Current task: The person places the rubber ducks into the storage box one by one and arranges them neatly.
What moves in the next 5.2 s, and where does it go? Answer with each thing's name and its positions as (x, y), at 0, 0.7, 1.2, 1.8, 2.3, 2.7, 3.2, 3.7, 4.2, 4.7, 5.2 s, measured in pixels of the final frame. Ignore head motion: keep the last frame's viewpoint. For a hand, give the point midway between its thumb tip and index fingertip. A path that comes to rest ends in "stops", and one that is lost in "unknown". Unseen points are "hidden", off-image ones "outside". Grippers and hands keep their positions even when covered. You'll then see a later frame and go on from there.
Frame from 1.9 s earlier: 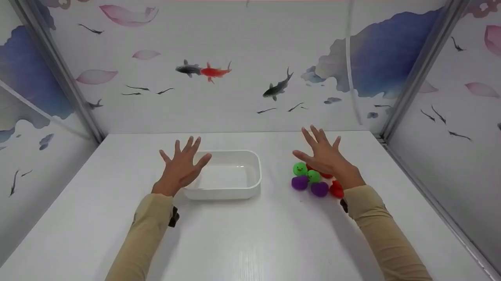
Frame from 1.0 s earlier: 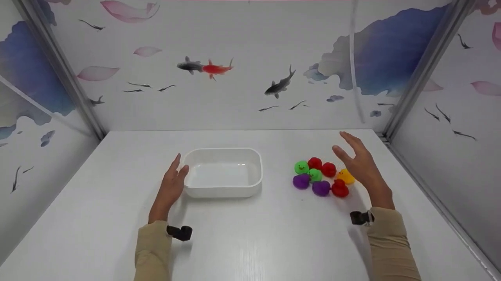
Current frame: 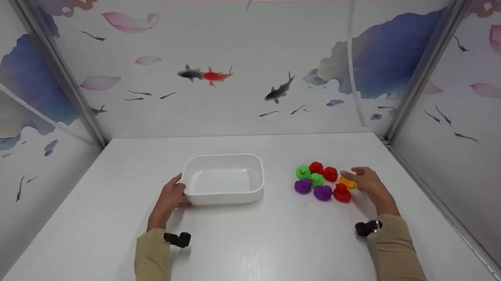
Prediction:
yellow rubber duck: (348, 182) (347, 182) (348, 171) (333, 160) (308, 152) (283, 146) (256, 149) (232, 158) (215, 164) (206, 172) (204, 176)
right hand: (349, 171) (349, 178) (350, 167) (336, 155) (311, 147) (287, 145) (260, 147) (235, 155) (220, 163) (209, 171) (208, 174)

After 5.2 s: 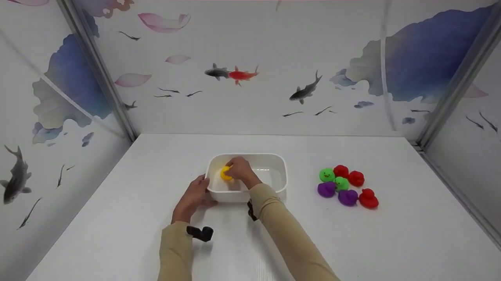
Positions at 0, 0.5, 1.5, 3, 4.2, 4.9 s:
red rubber duck: (356, 179) (356, 179) (356, 179) (356, 179) (356, 178) (355, 165)
right hand: (230, 171) (236, 166) (276, 154) (362, 153) (359, 175) (356, 162)

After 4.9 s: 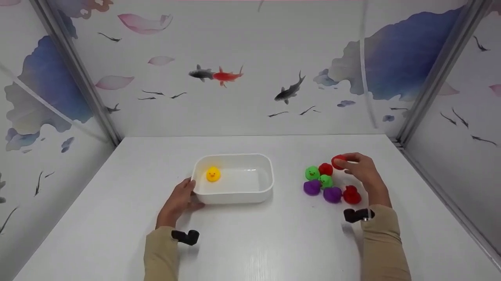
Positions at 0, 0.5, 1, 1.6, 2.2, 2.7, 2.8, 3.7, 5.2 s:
red rubber duck: (339, 162) (324, 151) (299, 142) (278, 141) (260, 151) (249, 155) (247, 157) (230, 171) (228, 173)
right hand: (340, 159) (327, 148) (302, 140) (281, 139) (261, 149) (251, 154) (248, 155) (231, 171) (242, 163)

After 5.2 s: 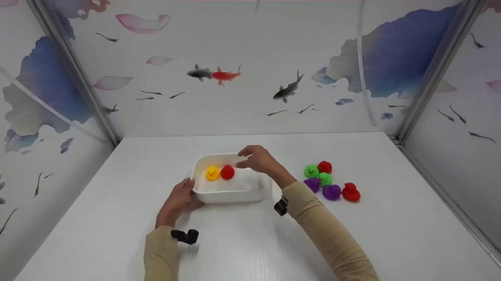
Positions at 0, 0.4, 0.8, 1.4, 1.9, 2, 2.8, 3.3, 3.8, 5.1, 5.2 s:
red rubber duck: (324, 167) (324, 167) (324, 167) (324, 167) (324, 167) (324, 167) (324, 167) (324, 166) (324, 162) (275, 140) (269, 141)
right hand: (241, 162) (264, 156) (292, 149) (318, 149) (323, 154) (324, 155) (325, 162) (326, 164) (325, 160) (277, 139) (272, 139)

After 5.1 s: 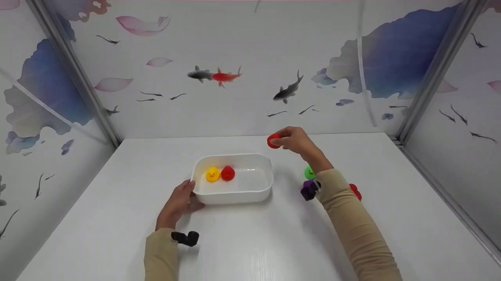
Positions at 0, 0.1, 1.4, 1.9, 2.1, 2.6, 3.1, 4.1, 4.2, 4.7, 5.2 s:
red rubber duck: (275, 141) (270, 142) (244, 166) (243, 171) stops
right hand: (277, 140) (272, 140) (246, 167) (244, 172) (245, 173) (245, 171) (255, 163) (314, 162) (321, 160) (345, 167) (352, 183)

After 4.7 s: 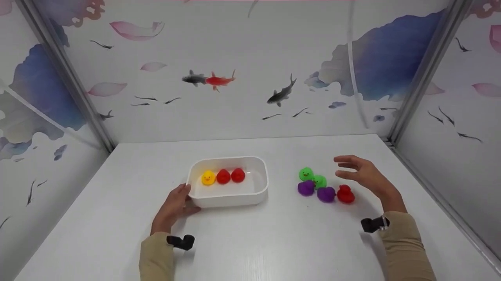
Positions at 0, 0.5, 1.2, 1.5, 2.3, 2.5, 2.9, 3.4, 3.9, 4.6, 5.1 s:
red rubber duck: (346, 194) (346, 194) (346, 194) (346, 194) (342, 179) (340, 177) (336, 172) (326, 169) (305, 170) (276, 165) (264, 165)
right hand: (338, 168) (345, 184) (345, 190) (344, 191) (342, 176) (340, 174) (335, 169) (325, 166) (306, 165) (278, 162) (267, 163)

